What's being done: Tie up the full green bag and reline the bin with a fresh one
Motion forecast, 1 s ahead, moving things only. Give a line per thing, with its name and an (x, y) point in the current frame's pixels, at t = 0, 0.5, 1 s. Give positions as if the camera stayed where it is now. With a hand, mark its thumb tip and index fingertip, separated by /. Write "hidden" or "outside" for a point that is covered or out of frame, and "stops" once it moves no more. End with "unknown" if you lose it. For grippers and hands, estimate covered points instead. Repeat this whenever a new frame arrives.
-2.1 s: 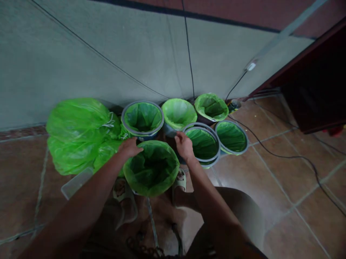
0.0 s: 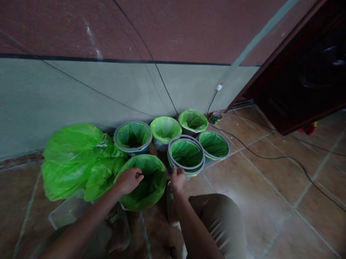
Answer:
grey plastic bin rim ring: (186, 153) (186, 152) (138, 187)
left hand: (142, 176)/(142, 176) (132, 169)/(131, 167) (111, 152)/(121, 158)
right hand: (175, 167)/(176, 167) (183, 155)/(181, 159) (164, 185)/(165, 192)

